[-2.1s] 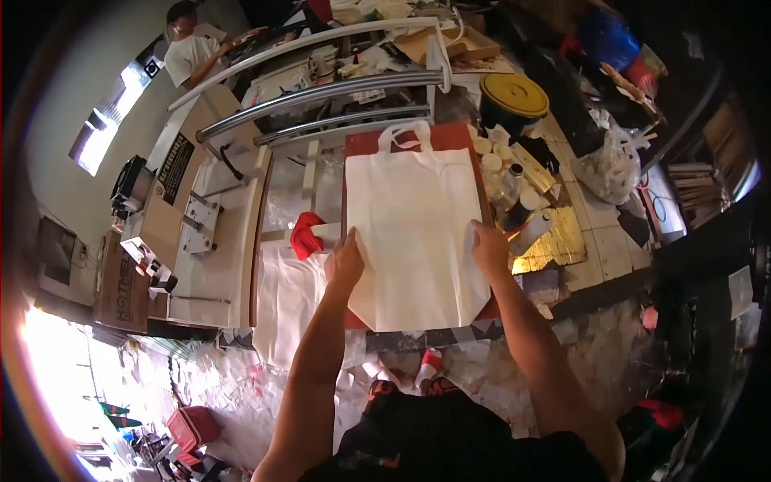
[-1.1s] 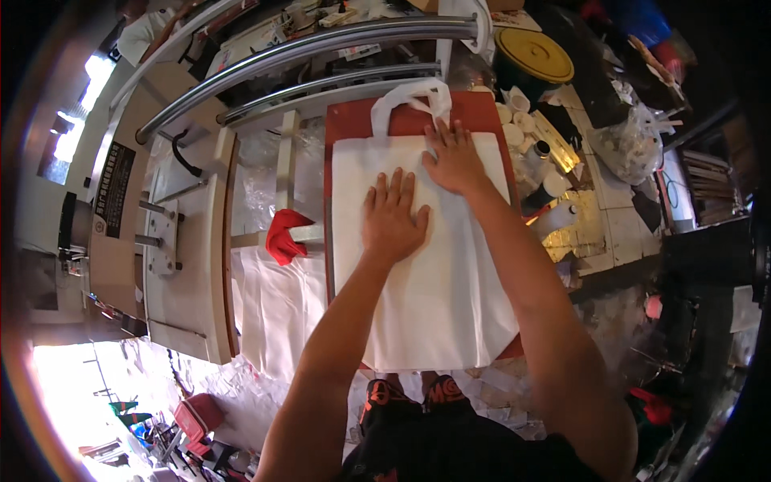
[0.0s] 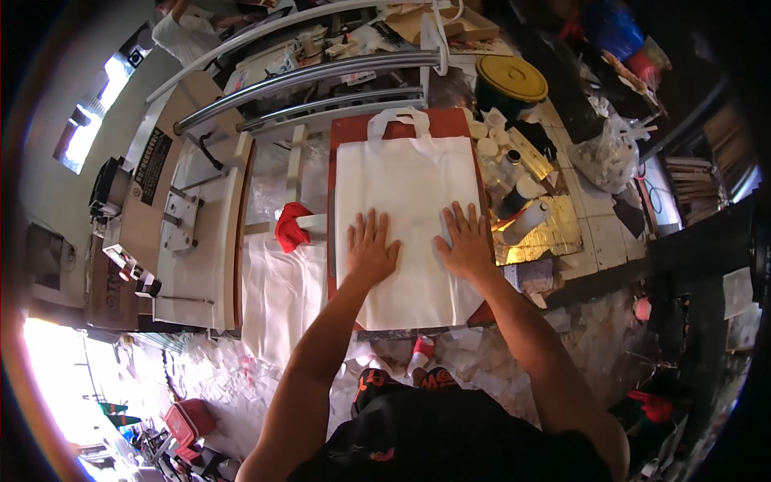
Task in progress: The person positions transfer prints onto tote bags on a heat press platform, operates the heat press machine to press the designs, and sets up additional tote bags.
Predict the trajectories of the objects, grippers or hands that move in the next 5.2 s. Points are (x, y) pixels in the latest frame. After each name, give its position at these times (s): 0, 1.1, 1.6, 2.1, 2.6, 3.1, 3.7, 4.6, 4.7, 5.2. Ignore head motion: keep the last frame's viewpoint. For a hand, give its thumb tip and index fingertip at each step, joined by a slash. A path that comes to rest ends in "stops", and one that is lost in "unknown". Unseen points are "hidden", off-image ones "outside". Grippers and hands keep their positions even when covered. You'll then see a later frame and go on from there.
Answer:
clear logo transfer film: hidden hidden hidden hidden hidden (390, 256) (411, 220) (404, 223) stops
left hand: (397, 242)/(384, 213) (303, 403)/(296, 394) (311, 460)/(306, 456) (321, 444)/(316, 437) (337, 408)/(332, 397) (344, 256)/(336, 234) (377, 242)/(367, 220) (378, 243)/(369, 226) (377, 244)/(367, 227) (372, 245)/(368, 229)
right hand: (440, 239)/(450, 210) (444, 320)/(448, 315) (417, 307)/(426, 297) (421, 303)/(428, 292) (408, 343)/(410, 338) (438, 235)/(438, 230) (452, 204)/(456, 204) (445, 235)/(463, 198) (447, 236)/(461, 199) (453, 227)/(451, 211)

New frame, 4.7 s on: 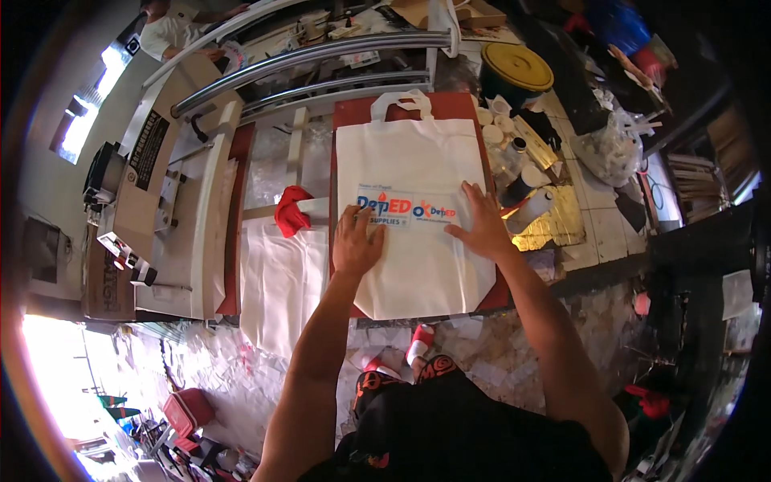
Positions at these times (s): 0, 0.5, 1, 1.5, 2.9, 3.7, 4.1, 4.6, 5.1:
sliding heat press head with control panel: (166, 211) (166, 211) (166, 211) (166, 211) (192, 199) (370, 190) (402, 192) stops
left hand: (381, 228)/(370, 210) (375, 229)/(372, 213) (375, 227)/(373, 210) (345, 244)/(334, 223) (179, 272)/(169, 272) (394, 281)/(373, 280) (387, 314)/(397, 293) (284, 424)/(282, 425) (277, 454)/(282, 457)
right hand: (453, 222)/(468, 183) (459, 212)/(457, 196) (459, 215)/(459, 198) (473, 220)/(483, 197) (515, 292)/(523, 284) (509, 240)/(508, 236) (425, 304)/(422, 277) (437, 257)/(444, 251) (235, 269)/(235, 264)

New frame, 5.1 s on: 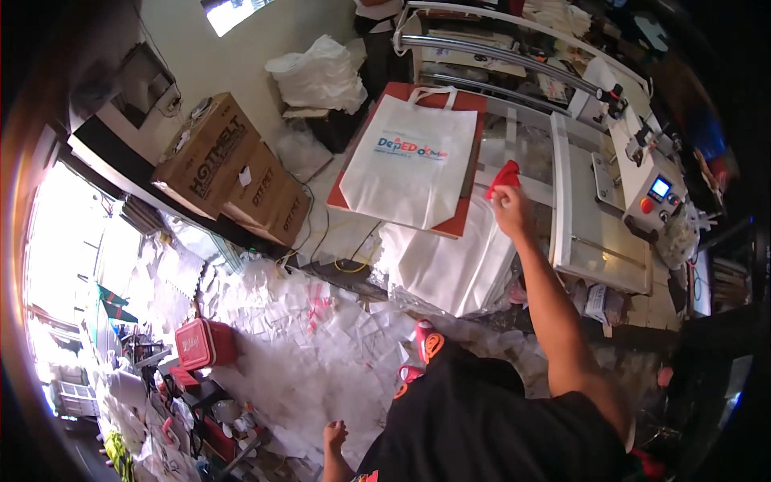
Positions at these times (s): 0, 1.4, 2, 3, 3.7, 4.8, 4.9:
white tote bag: hidden (472, 269) (464, 266) (488, 272) (454, 199) (469, 189) (470, 188)
left hand: (343, 421)/(346, 426) (287, 291)/(288, 295) (335, 321)/(332, 321) (391, 288)/(392, 285) (371, 130)/(412, 145) (326, 146)/(343, 154) (358, 168)/(381, 181)
right hand: (496, 195)/(498, 191) (502, 351)/(508, 355) (486, 274)/(502, 278) (505, 269)/(511, 265) (545, 223)/(528, 210) (474, 154)/(474, 168) (483, 149)/(479, 146)

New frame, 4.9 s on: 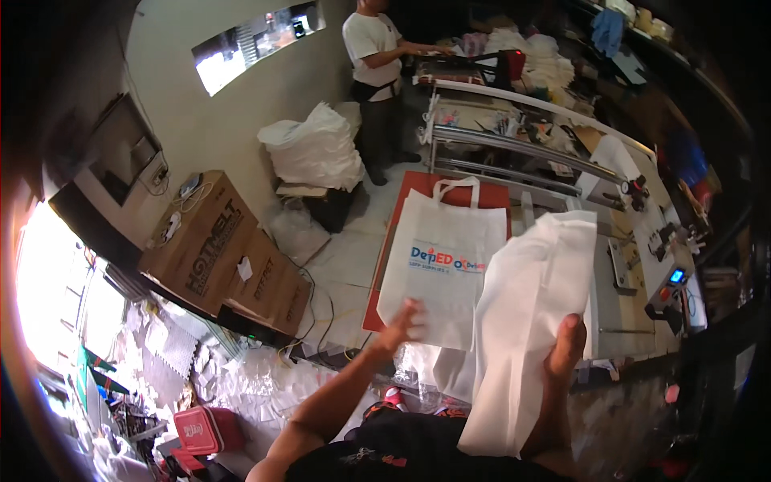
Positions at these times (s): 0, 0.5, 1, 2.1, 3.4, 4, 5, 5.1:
white tote bag: (528, 319) (468, 308) (457, 155) (445, 272) stops
left hand: (408, 301)/(423, 304) (394, 287)/(388, 279) (319, 158)/(301, 123) (417, 271)/(416, 251) (385, 295)/(382, 283) (305, 329)/(299, 328) (382, 415)/(378, 412) (396, 414)/(393, 413)
right hand: (571, 315)/(553, 296) (567, 307)/(568, 309) (628, 204)/(642, 186) (474, 274)/(484, 252) (496, 319)/(507, 316) (551, 358)/(550, 360) (568, 365)/(568, 365) (564, 370)/(564, 369)

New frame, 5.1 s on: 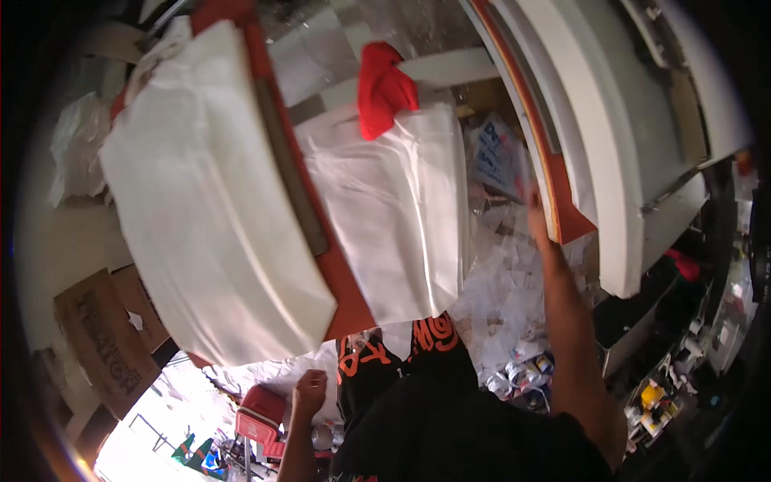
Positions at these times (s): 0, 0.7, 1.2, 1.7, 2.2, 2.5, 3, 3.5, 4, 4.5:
sliding heat press head with control panel: (638, 108) (638, 108) (638, 108) (638, 108) (638, 108) (638, 108) (646, 9) (631, 7) (409, 31) (167, 181)
clear logo transfer film: (504, 163) (221, 312) (188, 201) (187, 205) (189, 208) (187, 210) (170, 224) (170, 224) (170, 224) hidden
left hand: (324, 377)/(322, 373) (177, 293)/(180, 281) (147, 218)/(143, 205) (180, 265)/(160, 241) (177, 267)/(161, 244) (176, 267)/(161, 244) (166, 353)/(155, 344) (279, 371)/(282, 368) (308, 365)/(308, 362) (375, 407)/(380, 404)
right hand: (526, 206)/(526, 204) (245, 296)/(218, 248) (239, 219)/(223, 188) (251, 224)/(242, 194) (254, 220)/(242, 188) (250, 223)/(235, 191) (678, 162)/(697, 157) (674, 145)/(684, 140) (539, 289)/(574, 235) (203, 378)/(180, 364)

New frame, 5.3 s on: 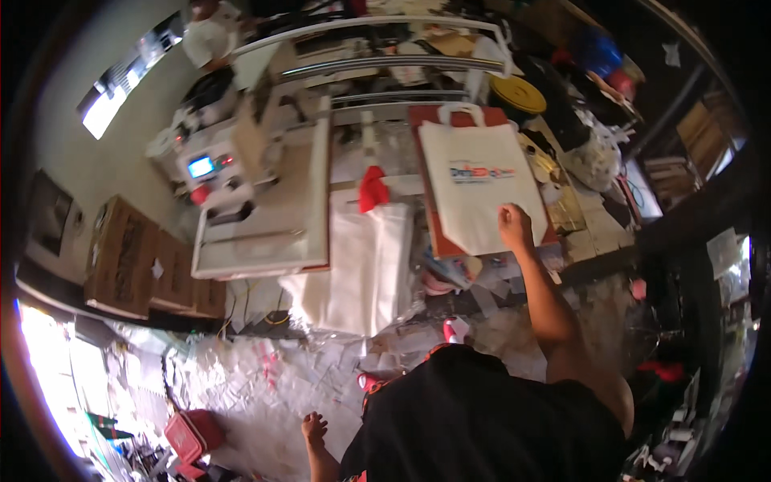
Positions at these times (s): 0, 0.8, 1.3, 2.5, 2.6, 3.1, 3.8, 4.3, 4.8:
clear logo transfer film: (482, 172) (481, 177) (443, 364) hidden hidden hidden hidden hidden hidden
white tote bag: (355, 268) (355, 268) (355, 268) (368, 281) (372, 279) (367, 278) (368, 278) (377, 272) (385, 315)
left hand: (315, 412)/(318, 412) (390, 409)/(390, 411) (378, 413)/(377, 415) (351, 386)/(349, 385) (356, 377)/(358, 377) (366, 415)/(367, 415) (359, 415)/(358, 415) (371, 362)/(369, 362) (312, 336)/(339, 330)
right hand: (501, 212)/(502, 208) (510, 170)/(512, 165) (436, 318)/(444, 316) (398, 263)/(405, 262) (402, 254)/(409, 254) (408, 298)/(415, 305) (407, 307)/(414, 312) (423, 290)/(428, 284) (451, 310)/(426, 298)

